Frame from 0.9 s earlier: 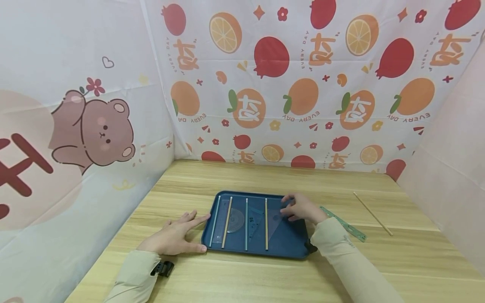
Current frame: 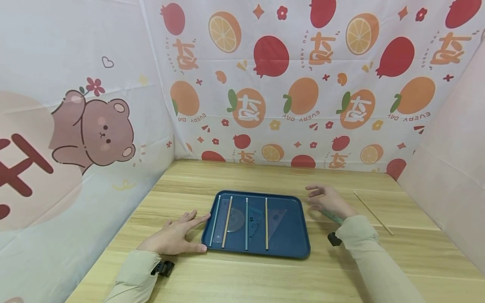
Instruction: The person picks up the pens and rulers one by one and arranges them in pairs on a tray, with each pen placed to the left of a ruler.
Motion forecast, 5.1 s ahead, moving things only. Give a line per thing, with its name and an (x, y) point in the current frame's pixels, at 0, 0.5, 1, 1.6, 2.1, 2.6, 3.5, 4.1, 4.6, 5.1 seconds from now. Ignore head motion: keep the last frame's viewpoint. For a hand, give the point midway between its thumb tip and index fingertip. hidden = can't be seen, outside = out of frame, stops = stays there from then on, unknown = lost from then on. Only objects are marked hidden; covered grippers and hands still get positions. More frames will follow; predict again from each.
wooden pencil: (374, 214) (374, 214) (374, 214) (374, 214) (374, 214) (374, 214) (375, 212) (374, 213) (372, 213) (362, 211)
right hand: (295, 195) (310, 193) (321, 195) (338, 197) (349, 195) (355, 198) (360, 205) (359, 205) (356, 204) (348, 197)

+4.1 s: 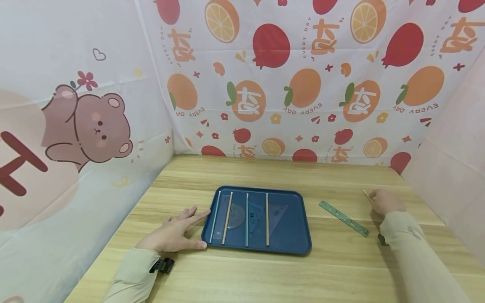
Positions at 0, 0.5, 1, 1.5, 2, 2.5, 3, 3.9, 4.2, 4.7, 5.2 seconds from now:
wooden pencil: (377, 210) (375, 210) (365, 208) (354, 206) (345, 205) (334, 205) (322, 209) (303, 213) (298, 216) (293, 219) (292, 221)
right hand: (362, 201) (359, 200) (351, 193) (341, 192) (333, 191) (321, 191) (308, 194) (287, 197) (282, 197) (276, 201) (276, 204)

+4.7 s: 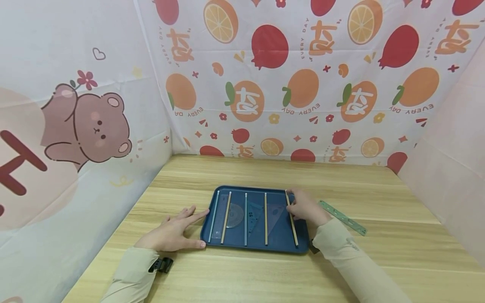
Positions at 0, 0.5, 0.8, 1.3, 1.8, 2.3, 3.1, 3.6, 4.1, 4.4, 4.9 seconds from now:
right hand: (275, 200) (274, 203) (274, 203) (274, 204) (275, 204) (277, 202) (287, 196) (300, 195) (315, 198) (321, 202) (325, 210)

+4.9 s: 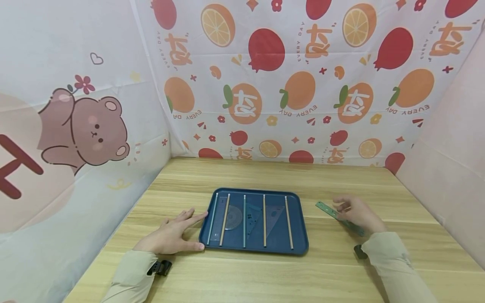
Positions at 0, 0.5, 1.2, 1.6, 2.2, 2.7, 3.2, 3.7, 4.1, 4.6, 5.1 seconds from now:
green straight ruler: (340, 219) (340, 219) (341, 219) (338, 218) (336, 218) (331, 216) (326, 214) (320, 213) (312, 212) (304, 214) (298, 219)
right hand: (323, 210) (324, 212) (323, 214) (322, 211) (321, 209) (318, 206) (314, 204) (307, 201) (300, 200) (291, 203) (285, 207)

